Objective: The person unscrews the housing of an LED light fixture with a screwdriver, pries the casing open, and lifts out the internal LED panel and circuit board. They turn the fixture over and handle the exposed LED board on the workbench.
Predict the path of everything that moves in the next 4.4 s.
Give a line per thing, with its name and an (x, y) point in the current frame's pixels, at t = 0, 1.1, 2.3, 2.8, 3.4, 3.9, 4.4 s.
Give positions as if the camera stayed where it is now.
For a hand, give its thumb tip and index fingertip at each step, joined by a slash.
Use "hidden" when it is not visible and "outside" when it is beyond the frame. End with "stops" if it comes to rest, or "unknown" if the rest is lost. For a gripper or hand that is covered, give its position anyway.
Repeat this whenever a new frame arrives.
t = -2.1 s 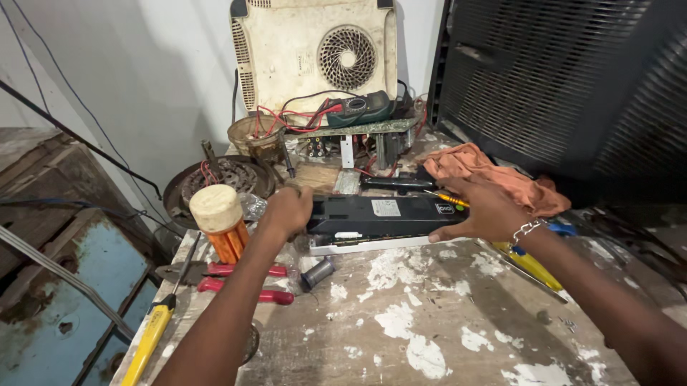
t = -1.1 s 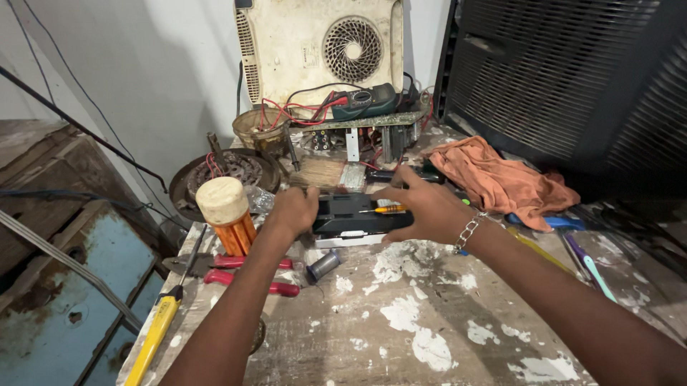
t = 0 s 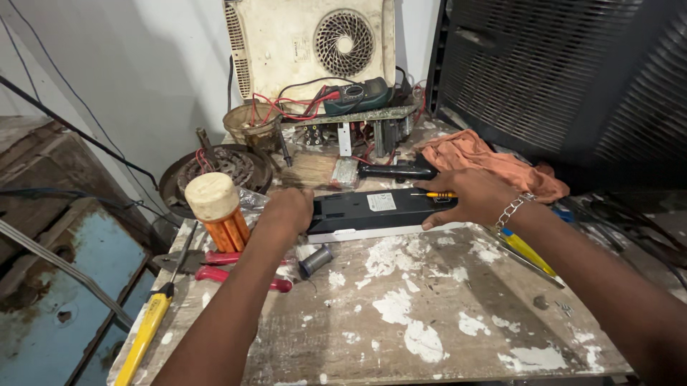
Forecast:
left hand: (311, 186)/(299, 206) (327, 224)/(304, 201) (313, 236)/(299, 196) stops
right hand: (425, 234)/(418, 187) (421, 231)/(418, 190) (417, 233)/(416, 188) (413, 235)/(414, 189) stops

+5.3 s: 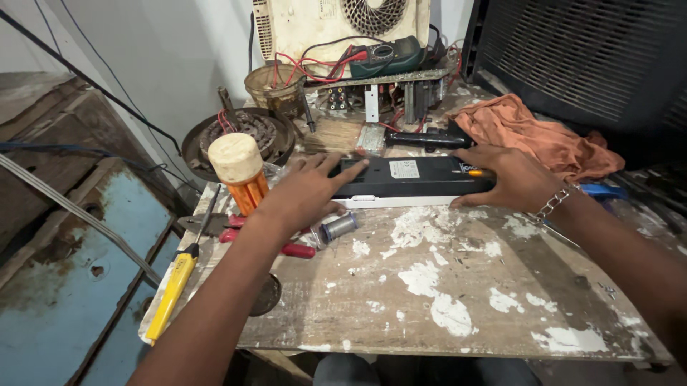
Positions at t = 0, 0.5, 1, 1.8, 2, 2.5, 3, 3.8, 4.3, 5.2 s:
black and white LED light fixture: (401, 181) (407, 180) (416, 180) (409, 183) (408, 184) (405, 186) (406, 189) (410, 188) (409, 189) (409, 176)
small orange precision screwdriver: (477, 173) (488, 165) (491, 161) (486, 177) (487, 189) (483, 186) (477, 198) (481, 199) (479, 199) (488, 183)
left hand: (344, 212)/(366, 161) (359, 203)/(372, 164) (361, 206)/(380, 166) (356, 210)/(377, 170) (356, 212)/(377, 173) (358, 204)/(374, 178) (360, 214)/(377, 178) (371, 210)/(381, 172) (388, 205)/(380, 160) (398, 211)/(379, 153)
right hand: (455, 210)/(456, 151) (470, 200)/(456, 153) (484, 181)/(470, 152) (474, 208)/(456, 148) (474, 207)/(456, 150) (467, 202)/(455, 154) (465, 209)/(457, 155) (463, 211)/(458, 155) (464, 210)/(461, 158) (470, 197)/(465, 149)

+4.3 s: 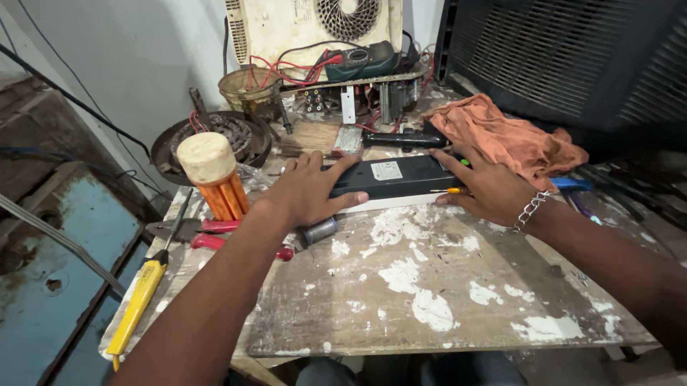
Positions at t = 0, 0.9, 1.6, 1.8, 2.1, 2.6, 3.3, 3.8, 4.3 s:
black and white LED light fixture: (385, 183) (385, 171) (399, 137) (399, 135) (409, 139) (406, 161) (420, 145) (426, 150) (428, 151)
small orange precision screwdriver: (454, 191) (462, 176) (489, 145) (511, 128) (520, 104) (505, 113) (539, 120) stops
left hand: (364, 198)/(356, 155) (376, 207)/(355, 149) (368, 149)/(363, 113) (383, 113)/(351, 112) (393, 91)/(334, 138) (382, 125)/(340, 165) (389, 104)/(381, 135) (402, 136)/(388, 169) (410, 169)/(396, 163)
right hand: (440, 203)/(436, 151) (445, 190)/(439, 144) (457, 159)/(455, 119) (473, 135)/(473, 119) (496, 87)/(495, 125) (479, 111)/(473, 149) (513, 96)/(502, 122) (505, 100)/(498, 132) (508, 98)/(494, 123)

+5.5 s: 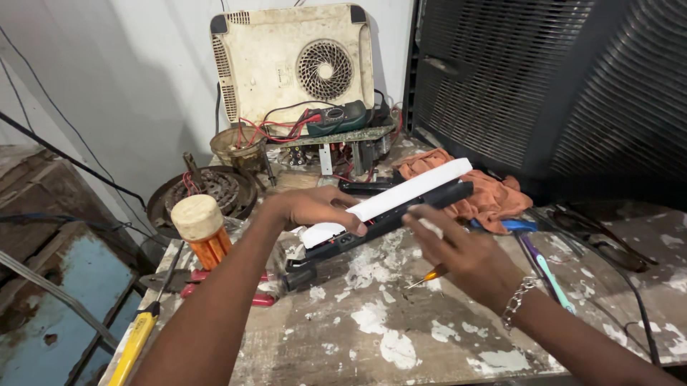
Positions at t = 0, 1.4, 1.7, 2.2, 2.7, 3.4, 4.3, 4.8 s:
small orange precision screwdriver: (430, 277) (436, 252) (435, 256) (433, 256) (431, 258) (427, 260) (435, 254) (435, 253)
left hand: (358, 233)/(366, 215) (353, 234)/(362, 209) (348, 236)/(356, 209) (349, 243)/(358, 213) (349, 244)/(357, 213) (345, 246)/(354, 213) (348, 245)/(361, 210) (351, 251)/(355, 212)
right hand: (423, 250)/(407, 219) (439, 228)/(426, 206) (436, 233)/(423, 216) (439, 240)/(410, 221) (439, 239)/(406, 216) (441, 239)/(408, 206) (436, 237)/(417, 206) (435, 234)/(426, 211)

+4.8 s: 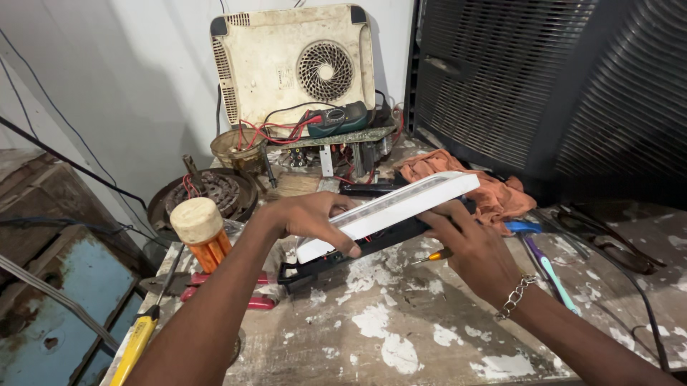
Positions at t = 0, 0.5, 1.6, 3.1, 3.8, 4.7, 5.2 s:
small orange precision screwdriver: (436, 256) (431, 274) (427, 263) (419, 224) (439, 216) stops
right hand: (436, 237)/(427, 213) (434, 251)/(390, 242) (427, 238)/(417, 211) (424, 248)/(414, 213) (445, 245)/(421, 207) (441, 245)/(425, 201) (438, 247)/(422, 199)

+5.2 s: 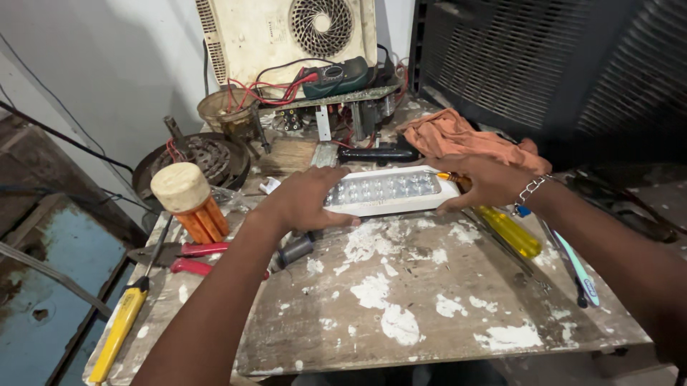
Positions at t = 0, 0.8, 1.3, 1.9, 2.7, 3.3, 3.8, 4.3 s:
black and white LED light fixture: (376, 194) (368, 195) (368, 197) (370, 198) (365, 200) (355, 202) stops
small orange precision screwdriver: (448, 176) (445, 177) (441, 179) (439, 181) (431, 192) (419, 189) stops
left hand: (353, 225)/(347, 169) (324, 233)/(321, 170) (330, 226)/(313, 174) (323, 178)/(321, 191) (317, 171)/(311, 187) (299, 246)/(319, 191) (299, 236)/(312, 193) (280, 244)/(299, 191)
right hand: (444, 214)/(427, 162) (437, 212)/(425, 160) (434, 215)/(420, 164) (435, 217)/(417, 165) (422, 224)/(401, 172) (407, 224)/(387, 171) (408, 226)/(390, 173) (406, 226)/(385, 175)

